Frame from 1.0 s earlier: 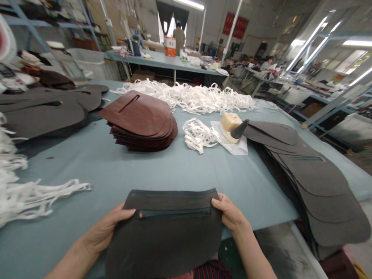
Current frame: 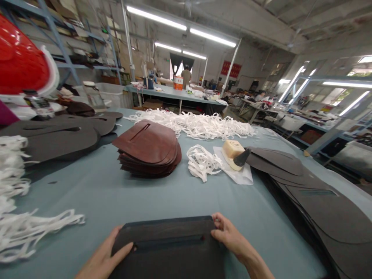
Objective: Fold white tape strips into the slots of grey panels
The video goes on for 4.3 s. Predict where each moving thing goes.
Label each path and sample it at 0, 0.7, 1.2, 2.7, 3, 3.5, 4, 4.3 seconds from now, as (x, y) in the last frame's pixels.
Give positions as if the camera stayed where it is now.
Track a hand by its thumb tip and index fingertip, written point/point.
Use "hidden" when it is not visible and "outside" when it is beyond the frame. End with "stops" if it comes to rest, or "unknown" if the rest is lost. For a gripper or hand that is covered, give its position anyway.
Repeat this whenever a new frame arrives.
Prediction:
grey slotted panel with brown reverse: (169, 257) outside outside outside outside outside (150, 276) (143, 275)
white tape strip: hidden (209, 187) (246, 214) (170, 225) (168, 225) (171, 225) (159, 221) (157, 223)
left hand: (131, 240)/(129, 225) (205, 183)/(208, 174) (197, 176)/(202, 165) (130, 228)/(129, 234) (132, 227)/(128, 234) (135, 243)/(142, 228) (135, 223)/(141, 213) (135, 224)/(141, 209)
right hand: (212, 228)/(210, 220) (214, 190)/(212, 195) (247, 213)/(246, 222) (202, 220)/(203, 227) (203, 220)/(203, 227) (204, 222)/(202, 219) (171, 226)/(173, 223) (154, 219)/(158, 216)

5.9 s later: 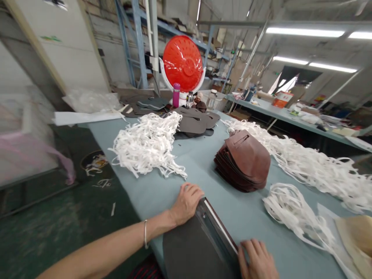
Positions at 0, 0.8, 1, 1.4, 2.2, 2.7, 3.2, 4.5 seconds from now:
grey slotted panel with brown reverse: (199, 250) (206, 274) (206, 274) (206, 274) (206, 274) (206, 274) (206, 274) (200, 258)
white tape strip: (221, 227) (235, 240) stops
white tape strip: hidden (208, 212) (213, 232) (229, 266) (230, 254) (230, 257) (235, 259) (222, 229)
left hand: (199, 196)/(203, 195) (178, 176)/(184, 171) (203, 204)/(208, 200) (211, 240)/(207, 247) (203, 216)/(202, 220) (202, 216)/(202, 217) (203, 239)/(213, 230) (206, 202)/(208, 190)
right hand: (234, 236)/(233, 238) (213, 230)/(212, 238) (216, 250)/(213, 258) outside outside outside outside (228, 254)/(226, 255)

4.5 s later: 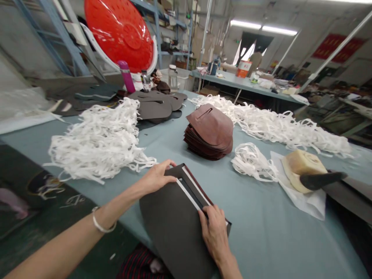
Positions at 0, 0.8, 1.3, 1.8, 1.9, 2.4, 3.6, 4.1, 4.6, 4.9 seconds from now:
grey slotted panel with brown reverse: (180, 225) (181, 221) (183, 226) (180, 224) (180, 223) (197, 209) (180, 194) stops
white tape strip: (189, 196) (192, 203) (193, 205) (191, 203) (191, 203) (176, 198) stops
white tape strip: hidden hidden hidden hidden hidden hidden (204, 172) (192, 175) (179, 214) (177, 213)
left hand: (176, 179)/(177, 168) (174, 192)/(184, 185) (173, 191)/(183, 186) (190, 220)/(194, 199) (190, 224)/(194, 198) (182, 198)/(190, 194) (154, 179)/(154, 168) (199, 195)/(202, 193) (155, 202)/(155, 207) (150, 201)/(149, 204)
right hand: (202, 212)/(201, 213) (190, 202)/(186, 195) (213, 236)/(208, 228) (197, 214)/(191, 206) (199, 221)/(193, 214) (182, 219)/(177, 221) (224, 181)/(222, 181) (208, 198)/(201, 194) (204, 223)/(204, 229) (203, 223)/(204, 227)

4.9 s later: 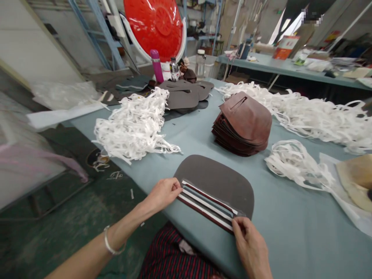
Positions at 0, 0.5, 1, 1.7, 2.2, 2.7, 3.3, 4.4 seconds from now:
white tape strip: (206, 205) (206, 205) (205, 205) (206, 202) (204, 198) (207, 198) (202, 192) (210, 202)
left hand: (181, 189)/(179, 192) (180, 188)/(179, 191) (180, 192)/(184, 191) (188, 208)/(196, 195) (211, 215)/(215, 197) (205, 200)/(207, 189) (189, 188)/(192, 179) (190, 188)/(195, 181)
right hand: (234, 221)/(233, 225) (234, 221)/(234, 227) (236, 222)/(236, 229) (238, 221)/(235, 221) (222, 209)/(215, 197) (223, 208)/(219, 205) (218, 200)/(218, 202) (234, 236)/(227, 227)

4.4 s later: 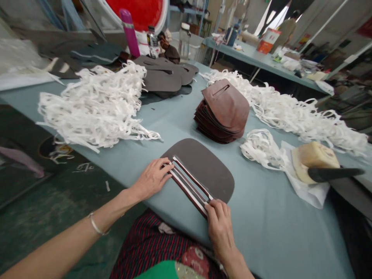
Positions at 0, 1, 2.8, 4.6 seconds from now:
grey slotted panel with brown reverse: (198, 175) (203, 180) (226, 136) (229, 104)
left hand: (170, 174)/(175, 166) (182, 179)/(185, 164) (221, 133)/(216, 132) (235, 191)/(230, 186)
right hand: (209, 212)/(204, 205) (199, 188)/(191, 178) (331, 233)/(331, 226) outside

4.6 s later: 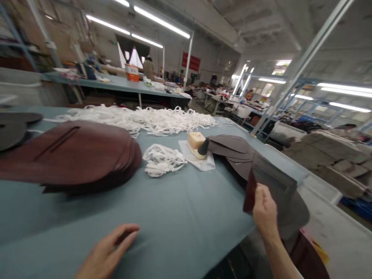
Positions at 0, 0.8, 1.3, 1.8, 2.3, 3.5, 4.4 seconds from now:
grey slotted panel with brown reverse: (273, 190) outside outside (126, 263) outside stops
white tape strip: hidden hidden hidden hidden (152, 170) (119, 250) (128, 241)
left hand: (139, 236)/(139, 231) (86, 273)/(97, 261) outside unknown
right hand: (257, 190)/(251, 187) (171, 226)/(172, 219) (173, 258)/(166, 260) (173, 234)/(170, 221) (158, 173)/(151, 164) (142, 237)/(147, 245) (165, 220)/(167, 226)

